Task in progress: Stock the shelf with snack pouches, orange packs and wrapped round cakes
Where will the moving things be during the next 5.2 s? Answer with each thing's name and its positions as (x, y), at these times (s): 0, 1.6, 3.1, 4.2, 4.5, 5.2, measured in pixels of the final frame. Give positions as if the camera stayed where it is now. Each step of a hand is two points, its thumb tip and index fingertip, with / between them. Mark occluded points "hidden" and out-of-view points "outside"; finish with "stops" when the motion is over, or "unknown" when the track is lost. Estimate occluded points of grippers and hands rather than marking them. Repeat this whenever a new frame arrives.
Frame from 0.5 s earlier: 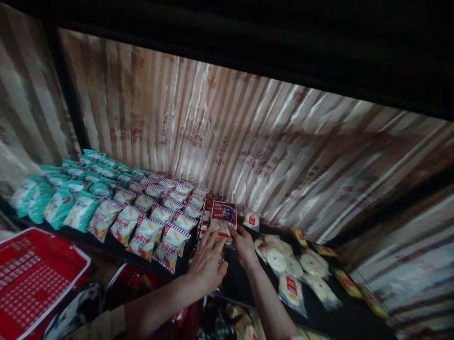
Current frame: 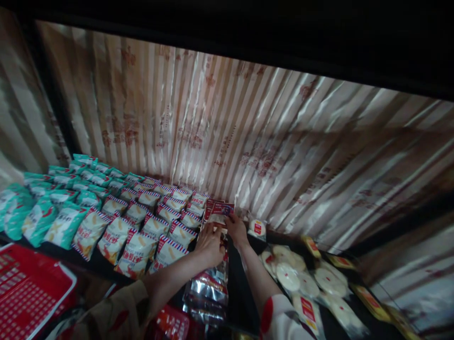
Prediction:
left hand: (223, 248)/(221, 227) (220, 241)/(218, 227) (219, 246)/(218, 229) (215, 242)/(216, 229) (215, 243)/(216, 231) (212, 240)/(218, 228)
right hand: (228, 218)/(225, 215) (210, 211)/(207, 211) (207, 217)/(204, 215) (212, 214)/(212, 208) unknown

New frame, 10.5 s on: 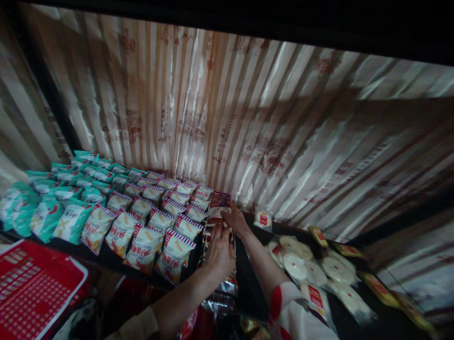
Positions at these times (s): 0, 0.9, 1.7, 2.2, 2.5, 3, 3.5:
right hand: (223, 211)/(224, 202) (225, 216)/(223, 213) (226, 215)/(223, 210) (211, 208)/(211, 203) (211, 210)/(210, 207) stops

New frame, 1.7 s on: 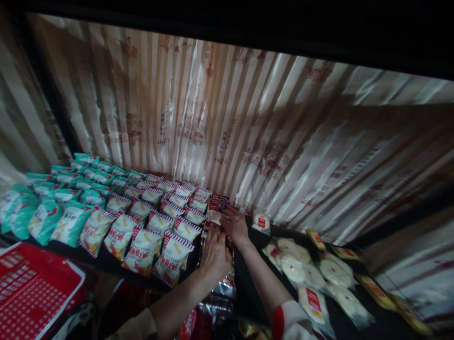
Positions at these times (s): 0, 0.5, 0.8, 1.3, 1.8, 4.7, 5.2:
left hand: (224, 251)/(224, 232) (225, 254)/(222, 231) (225, 253)/(223, 233) (223, 252)/(222, 233) (223, 254)/(225, 236) outside (170, 337)/(170, 339)
right hand: (224, 217)/(222, 213) (210, 211)/(210, 206) (209, 213)/(208, 210) (209, 214)/(207, 209) (209, 215)/(208, 211) outside outside

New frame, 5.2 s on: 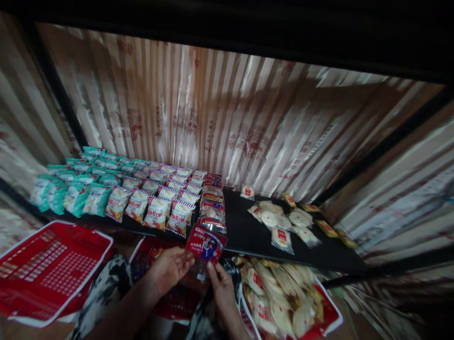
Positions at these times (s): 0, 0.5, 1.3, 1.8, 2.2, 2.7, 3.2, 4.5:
red and silver snack pouch: (203, 255) (216, 251) (219, 208) (215, 200) (213, 197) stops
left hand: (186, 250)/(186, 250) (203, 252)/(201, 255) (218, 229)/(220, 220) (214, 218)/(213, 207) (211, 215)/(211, 205) (210, 217)/(210, 206) (210, 218)/(211, 207) (207, 225)/(215, 217)
right hand: (207, 263)/(200, 267) (227, 250)/(220, 254) (227, 203)/(230, 198) (221, 194)/(219, 192) (220, 194)/(218, 191) (214, 193)/(212, 190) (205, 193)/(204, 189) (215, 194)/(212, 192)

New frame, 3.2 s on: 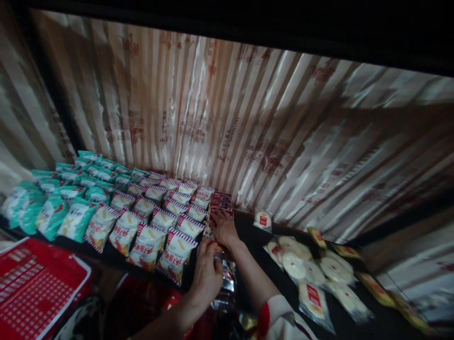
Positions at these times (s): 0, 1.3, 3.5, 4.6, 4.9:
red and silver snack pouch: (220, 221) (219, 226) (219, 231) stops
left hand: (215, 263)/(217, 244) (210, 277)/(222, 264) (157, 313)/(157, 301) outside outside
right hand: (211, 221)/(210, 214) (224, 229)/(220, 223) outside outside/(172, 336) outside

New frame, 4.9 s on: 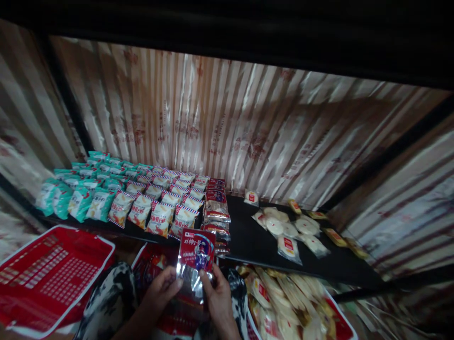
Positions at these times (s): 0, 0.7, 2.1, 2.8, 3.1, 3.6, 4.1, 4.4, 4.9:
red and silver snack pouch: (194, 266) (231, 243) (218, 203) stops
left hand: (183, 279)/(184, 278) (221, 260)/(217, 247) (213, 228)/(219, 217) (223, 222)/(219, 206) (222, 222)/(216, 207) (223, 221)/(217, 208) (222, 222)/(217, 208) stops
right hand: (201, 269)/(199, 266) (237, 248)/(242, 238) (224, 206)/(224, 201) (225, 203)/(223, 198) (214, 197)/(209, 196) (211, 199)/(207, 197) (210, 199)/(204, 198) (209, 198)/(204, 196) (212, 197)/(208, 198)

